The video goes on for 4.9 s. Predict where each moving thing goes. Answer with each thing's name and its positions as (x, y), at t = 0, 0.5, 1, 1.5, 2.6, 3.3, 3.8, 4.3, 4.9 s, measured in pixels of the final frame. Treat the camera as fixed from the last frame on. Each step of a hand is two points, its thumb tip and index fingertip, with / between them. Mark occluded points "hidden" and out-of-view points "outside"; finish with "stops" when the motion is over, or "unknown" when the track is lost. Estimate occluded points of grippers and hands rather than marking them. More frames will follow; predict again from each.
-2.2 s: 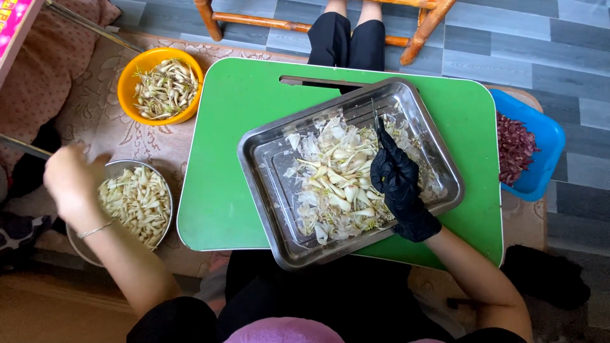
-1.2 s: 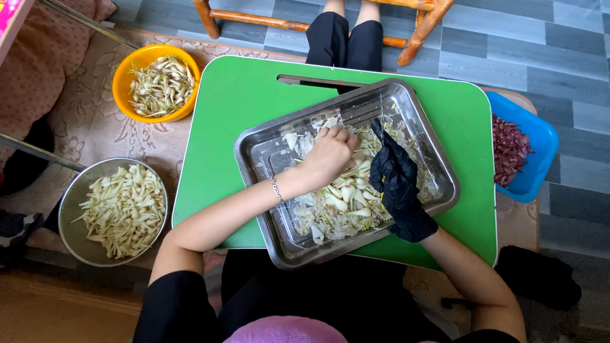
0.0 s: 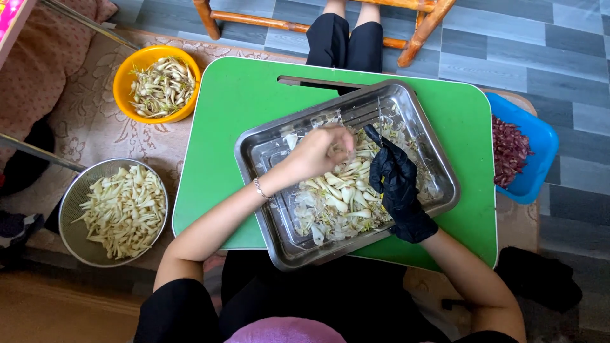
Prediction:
small knife with yellow handle: (382, 152) (369, 155) (370, 151) (384, 151) (356, 157) stops
slender white scallion bulb: (339, 149) (342, 125) (351, 133) (367, 128) (347, 150) (345, 151) (346, 152) (344, 155) (342, 149)
left hand: (345, 158)/(353, 152) (339, 127)/(329, 118) (326, 129)/(332, 113) (349, 165)/(340, 149) (348, 151)/(348, 147) (344, 151)/(345, 148) (346, 154)/(343, 152) (347, 156)/(344, 155) (345, 158)/(345, 158)
right hand: (376, 159)/(371, 144) (370, 155)/(364, 137) (373, 157)/(363, 141) (382, 154)/(375, 135) (372, 154)/(363, 149) (366, 152)/(358, 145) (363, 162)/(358, 147) (357, 168)/(358, 147) (364, 168)/(364, 157)

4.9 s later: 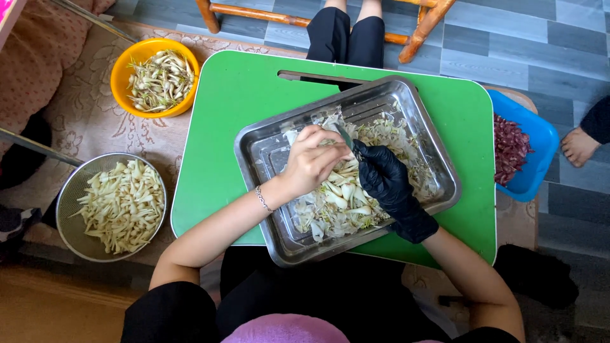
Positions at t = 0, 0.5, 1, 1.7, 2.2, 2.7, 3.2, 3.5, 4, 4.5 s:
slender white scallion bulb: (344, 147) (341, 139) (342, 141) (343, 149) (346, 164) (346, 151) (346, 158) (346, 156) (347, 151) (338, 153)
left hand: (348, 156)/(347, 156) (343, 147)/(342, 146) (340, 147)/(341, 147) (343, 152)/(342, 153) (343, 167)/(345, 164) (345, 155)/(344, 153) (345, 159)/(343, 157) (346, 158)/(345, 156) (344, 155)/(345, 152) (338, 154)/(339, 154)
right hand: (365, 166)/(365, 154) (361, 167)/(354, 145) (365, 164)/(354, 145) (360, 160)/(354, 154) (367, 162)/(368, 180) (362, 166)/(357, 148) (366, 167)/(355, 152) (365, 170)/(355, 151) (367, 165)/(355, 148) (355, 168)/(351, 142)

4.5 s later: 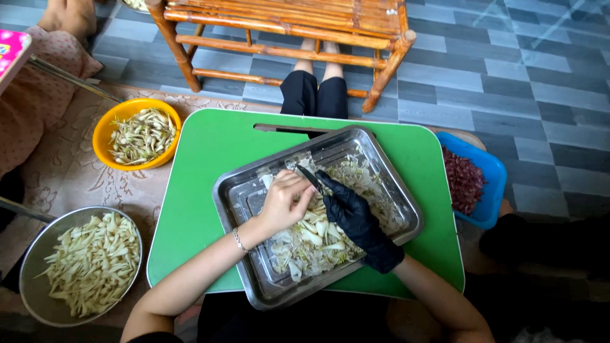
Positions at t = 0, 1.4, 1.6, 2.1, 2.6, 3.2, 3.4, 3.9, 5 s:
left hand: (313, 188)/(314, 189) (316, 185)/(307, 199) (317, 186)/(308, 202) (319, 191)/(313, 209) (321, 189)/(319, 204) (320, 184)/(323, 181) (318, 185)/(319, 185) (323, 191)/(320, 189) (322, 193)/(319, 193)

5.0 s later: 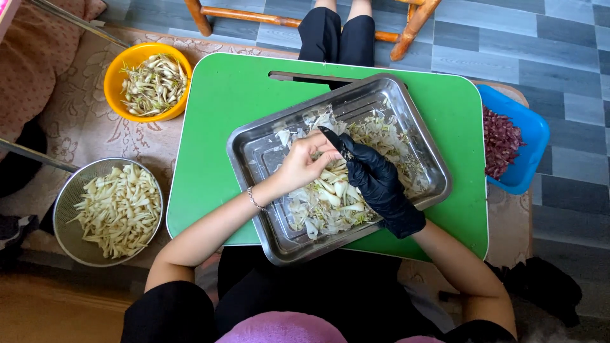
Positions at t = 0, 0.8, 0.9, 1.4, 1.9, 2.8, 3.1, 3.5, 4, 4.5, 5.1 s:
left hand: (341, 155)/(337, 155) (335, 147)/(339, 153) (333, 148)/(335, 156) (332, 148)/(329, 160) (334, 149)/(329, 164) (339, 157)/(335, 160) (336, 152)/(327, 158) (336, 158)/(326, 163) (339, 155)/(330, 163) (337, 154)/(331, 161) (337, 153)/(338, 159)
right hand: (352, 163)/(352, 142) (340, 161)/(343, 134) (341, 159)/(345, 134) (342, 160)/(344, 141) (344, 162)/(347, 146) (347, 155)/(347, 134) (345, 156)/(344, 133) (345, 162)/(344, 133) (353, 156)/(344, 135) (355, 147)/(339, 141) (355, 147)/(342, 144)

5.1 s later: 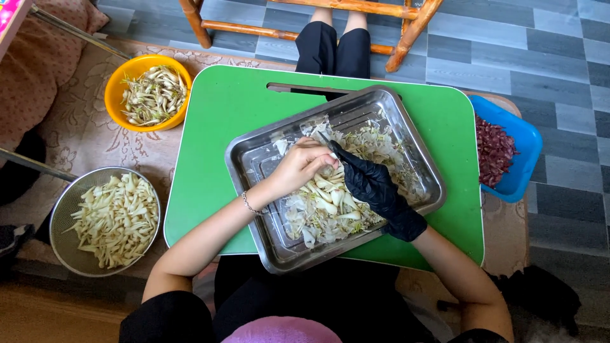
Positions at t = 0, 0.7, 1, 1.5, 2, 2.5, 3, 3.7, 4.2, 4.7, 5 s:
small knife with yellow handle: (338, 155) (350, 148) (338, 166) (353, 158) (348, 159) (350, 160) (351, 160) (356, 158) (356, 158) (333, 170) (338, 163)
slender white scallion bulb: (333, 159) (324, 152) (321, 154) (231, 98) (75, 129) hidden hidden hidden hidden hidden hidden
left hand: (335, 160)/(336, 166) (337, 161)/(337, 149) (336, 161)/(334, 156) (236, 113)/(243, 122) (93, 132)/(95, 132) (96, 200)/(87, 233) (76, 144)/(36, 127) (326, 202)/(335, 175) (338, 199)/(334, 190) (329, 167)/(329, 163) (332, 171)/(332, 165)
right hand: (353, 155)/(341, 152) (356, 155)/(341, 141) (341, 175)/(340, 144) (353, 168)/(357, 143) (349, 168)/(352, 138) (348, 170)/(350, 136) (350, 169)/(351, 136) (350, 166)/(356, 137) (348, 163)/(356, 138) (343, 175)/(339, 148) (349, 160)/(336, 153)

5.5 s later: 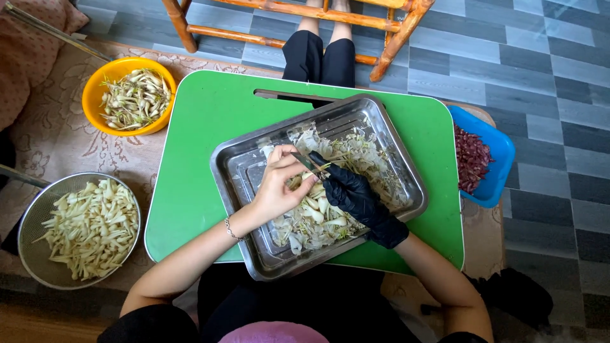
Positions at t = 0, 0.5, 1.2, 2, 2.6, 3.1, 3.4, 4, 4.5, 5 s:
small knife with yellow handle: (319, 173) (320, 169) (317, 170) (334, 160) (329, 165) (325, 167) stops
white scallion bulb with green stem: (313, 172) (311, 171) (307, 169) (311, 159) (313, 163) (314, 165) (316, 168) (319, 174) (319, 172) (317, 168)
left hand: (312, 177)/(311, 174) (314, 173)/(309, 168) (310, 172)/(309, 168) (312, 166)/(311, 158) (315, 167)/(315, 161) (316, 168)/(317, 164) (316, 169)/(317, 166) (322, 177)/(322, 175) (319, 175)/(320, 171) (316, 172)/(318, 168)
right hand: (330, 175)/(321, 160) (333, 170)/(322, 164) (332, 173)/(321, 171) (340, 178)/(330, 157) (337, 172)/(328, 169) (335, 174)/(329, 168) (333, 180)/(330, 163) (334, 177)/(330, 160) (339, 175)/(334, 164) (335, 176)/(335, 163)

